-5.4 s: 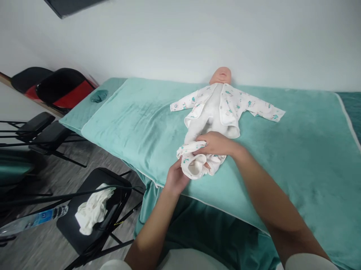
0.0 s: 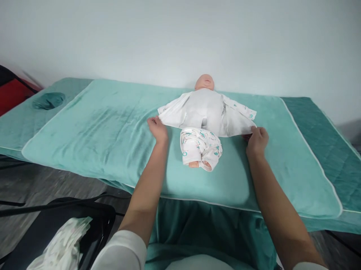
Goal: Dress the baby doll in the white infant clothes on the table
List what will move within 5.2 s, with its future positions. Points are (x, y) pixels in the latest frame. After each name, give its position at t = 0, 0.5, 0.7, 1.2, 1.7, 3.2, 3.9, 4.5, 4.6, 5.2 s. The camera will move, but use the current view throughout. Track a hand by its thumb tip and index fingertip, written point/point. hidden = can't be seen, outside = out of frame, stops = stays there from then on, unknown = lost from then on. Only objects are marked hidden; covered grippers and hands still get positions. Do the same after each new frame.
white patterned baby jacket: (226, 116) (224, 111) (222, 111) (224, 108) stops
left hand: (157, 114)/(157, 119) (163, 122)/(162, 123) (164, 123)/(162, 124) (163, 123)/(161, 123) (187, 132)/(186, 131) (190, 140)/(188, 135) (188, 134)/(184, 137) (184, 127)/(181, 130) (180, 126)/(177, 129) (184, 131)/(185, 121)
right hand: (254, 125)/(254, 131) (229, 125)/(226, 117) (222, 110)/(220, 106) (224, 107)/(225, 104) (199, 135)/(204, 139) (210, 126)/(205, 124) (215, 134)/(215, 134) (215, 131)/(215, 129) (214, 132)/(216, 129) (212, 141)/(213, 136)

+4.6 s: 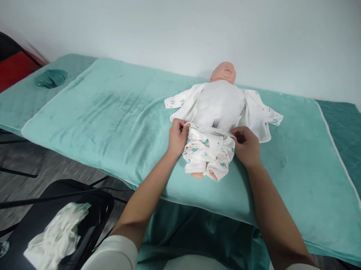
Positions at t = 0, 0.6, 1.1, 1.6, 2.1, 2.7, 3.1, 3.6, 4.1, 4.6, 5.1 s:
white patterned baby pants: (209, 151) (206, 150) (206, 150) (208, 147) (207, 146) (210, 146) (212, 144) (210, 140) (210, 138) stops
left hand: (188, 124)/(185, 127) (192, 130)/(194, 119) (194, 131)/(197, 120) (194, 129)/(198, 119) (196, 131)/(196, 117) (192, 127)/(195, 122) (198, 118)/(201, 118) (196, 111)/(197, 102) (199, 101)/(201, 101) (200, 101)/(197, 104) (203, 102)/(205, 106)
right hand: (228, 137)/(230, 134) (225, 149)/(227, 142) (226, 145)/(228, 145) (226, 145)/(229, 138) (228, 140)/(223, 135) (235, 125)/(235, 125) (239, 120)/(234, 116) (234, 115)/(236, 116) (234, 113)/(239, 116) (235, 111)/(239, 114) (231, 118)/(236, 109)

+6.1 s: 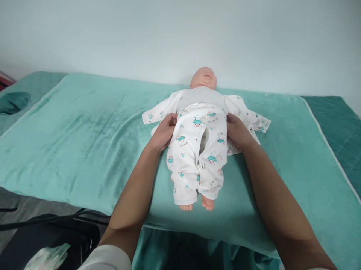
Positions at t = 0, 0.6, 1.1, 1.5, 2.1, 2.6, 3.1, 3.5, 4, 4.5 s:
white patterned baby pants: (197, 151) (197, 151) (197, 152) (197, 151) (197, 151) (197, 153) (198, 148) (200, 148) (202, 144) (200, 141)
left hand: (184, 129)/(180, 123) (182, 122)/(179, 125) (177, 115)/(179, 118) (180, 117)/(178, 114) (178, 112)/(178, 113) (187, 109)/(189, 111) (188, 98)/(185, 103) (193, 95)/(190, 98) (190, 89)/(189, 94) (190, 99)/(196, 95)
right hand: (214, 121)/(215, 118) (213, 127)/(217, 118) (215, 123)/(216, 111) (216, 119)/(218, 124) (217, 117)/(219, 121) (219, 115)/(219, 112) (209, 103)/(216, 107) (207, 97)/(214, 101) (210, 92)/(214, 96) (214, 95)/(210, 95)

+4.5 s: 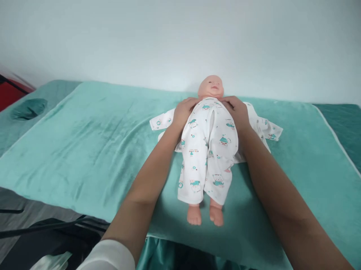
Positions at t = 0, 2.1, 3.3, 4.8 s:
white patterned baby pants: (208, 149) (210, 143) (212, 145) (215, 153)
right hand: (223, 103)/(218, 103) (224, 127)/(226, 125) (227, 126)/(230, 124) unknown

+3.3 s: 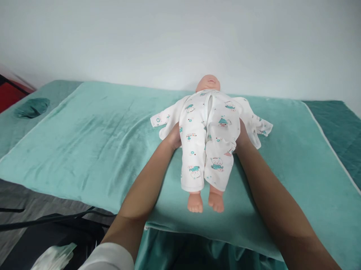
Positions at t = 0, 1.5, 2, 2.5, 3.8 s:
white patterned baby pants: (208, 138) (211, 145) (209, 145) (207, 145) (206, 146)

